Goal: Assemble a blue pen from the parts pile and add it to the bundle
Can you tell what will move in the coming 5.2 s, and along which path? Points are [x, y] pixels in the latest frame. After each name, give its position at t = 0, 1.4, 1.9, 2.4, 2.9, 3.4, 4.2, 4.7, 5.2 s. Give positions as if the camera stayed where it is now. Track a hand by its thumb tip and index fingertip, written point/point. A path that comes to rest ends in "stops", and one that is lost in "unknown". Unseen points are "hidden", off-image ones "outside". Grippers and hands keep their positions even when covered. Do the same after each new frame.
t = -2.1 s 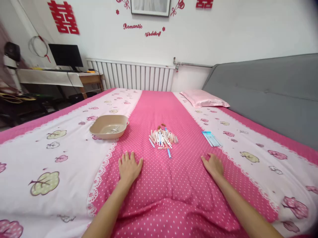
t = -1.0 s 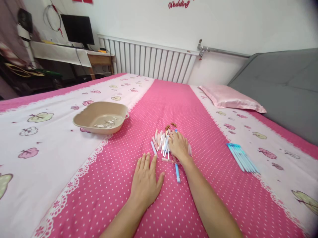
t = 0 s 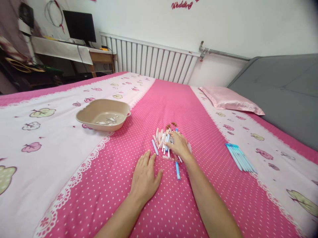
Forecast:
pale lavender-blue pen barrel: [168, 138] [151, 154] [151, 154] [152, 155] [154, 157] [154, 157] [154, 156] [153, 156] [152, 157]
white pen refill: hidden [173, 147] [174, 146] [176, 129] [185, 134] [167, 141] [158, 146] [155, 147] hidden
left hand: [159, 169]/[154, 155] [151, 159]/[151, 153] [152, 159]/[151, 153] [153, 160]/[153, 155] stops
right hand: [165, 143]/[168, 134] [181, 156]/[180, 153] [181, 154]/[177, 151] [174, 135]/[171, 131] [189, 130]/[184, 122] [171, 138]/[173, 125] [162, 142]/[159, 130] [155, 148]/[149, 141] [175, 133]/[171, 123]

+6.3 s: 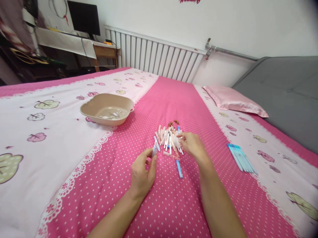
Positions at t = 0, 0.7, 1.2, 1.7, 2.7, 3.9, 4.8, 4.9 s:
right hand: [181, 140]/[177, 136] [172, 135]/[171, 130] [170, 136]/[170, 130] [169, 137]/[168, 130] [163, 138]/[164, 137] [166, 135]/[161, 132] [177, 123]/[178, 124] [177, 123]/[177, 125]

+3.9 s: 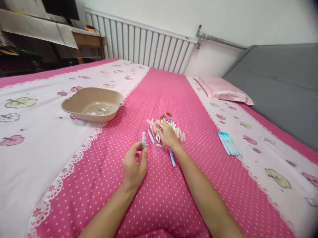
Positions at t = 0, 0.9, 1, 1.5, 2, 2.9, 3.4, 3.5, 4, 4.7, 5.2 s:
pale lavender-blue pen barrel: [144, 141] [143, 139] [147, 141] [149, 146] [148, 149] stops
pink pen barrel: hidden [173, 110] [175, 111] [165, 116] [159, 121] [154, 127] [154, 127] [154, 127] [154, 127] [168, 119] hidden
right hand: [157, 128]/[152, 125] [167, 116]/[169, 117] [167, 116]/[167, 117] [158, 128]/[156, 123] [154, 133]/[152, 128] [151, 138]/[147, 135] [151, 139]/[147, 137] [150, 139]/[148, 138] [148, 139]/[152, 139] [164, 125]/[166, 126] [163, 142]/[163, 140]

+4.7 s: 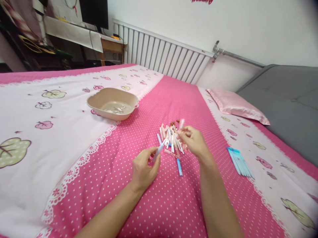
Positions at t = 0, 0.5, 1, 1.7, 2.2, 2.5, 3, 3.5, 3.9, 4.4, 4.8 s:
pink pen barrel: hidden hidden [173, 142] [177, 124] [174, 126] [171, 128] [169, 129] [168, 129] [168, 129] [176, 126] [181, 125]
right hand: [177, 131]/[179, 132] [172, 147]/[173, 145] [174, 151]/[170, 146] [172, 132]/[181, 111] [170, 135]/[175, 112] [167, 137]/[171, 113] [166, 138]/[168, 114] [165, 138]/[167, 115] [163, 139]/[161, 124] [168, 136]/[166, 132] [177, 132]/[175, 130]

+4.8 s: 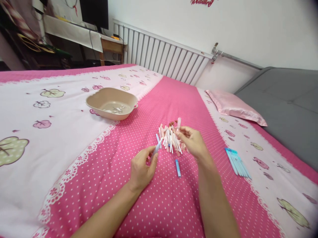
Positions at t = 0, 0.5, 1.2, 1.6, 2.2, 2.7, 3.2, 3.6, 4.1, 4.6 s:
pale lavender-blue pen barrel: [157, 148] [154, 147] [154, 147] [154, 147] [154, 146] [155, 146] [155, 146] [149, 145] stops
blue pen upper barrel: [180, 130] [180, 130] [180, 130] [180, 130] [180, 130] [185, 133] [189, 122] [165, 140] [160, 149] [171, 139]
blue pen cap: hidden hidden hidden hidden hidden hidden [189, 117] [160, 139] [155, 150] [154, 149]
left hand: [156, 154]/[157, 148] [154, 153]/[154, 147] [154, 153]/[154, 147] [154, 152]/[155, 147] [155, 152]/[155, 147] [155, 153]/[155, 147] [154, 153]/[155, 147] [149, 152]/[149, 148] [154, 154]/[153, 149] [154, 152]/[152, 151]
right hand: [175, 132]/[174, 130] [164, 143]/[167, 141] [186, 136]/[183, 132] [182, 136]/[178, 133] [182, 137]/[178, 132] [187, 136]/[184, 135] [189, 124]/[186, 123] [168, 138]/[169, 146] [160, 148]/[162, 152] [172, 139]/[171, 140]

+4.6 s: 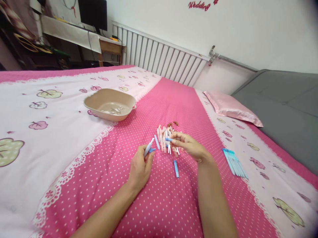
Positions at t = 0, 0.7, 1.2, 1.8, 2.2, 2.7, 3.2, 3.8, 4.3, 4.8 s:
pale lavender-blue pen barrel: [148, 148] [151, 148] [154, 149] stops
blue pen upper barrel: [169, 140] [172, 131] [170, 131] [164, 135] [161, 138] [160, 137] [160, 139] [158, 138] stops
blue pen cap: [152, 150] [153, 159] hidden hidden hidden hidden hidden hidden hidden hidden
left hand: [152, 153]/[150, 152] [150, 153]/[154, 153] [153, 155]/[156, 151] stops
right hand: [170, 140]/[169, 141] [171, 131]/[170, 130] [168, 133]/[168, 129] [162, 139]/[159, 134] [160, 141]/[157, 137] [156, 145]/[156, 138] [153, 148]/[155, 135] [152, 147]/[154, 134] [155, 146]/[152, 132] [156, 145]/[153, 129]

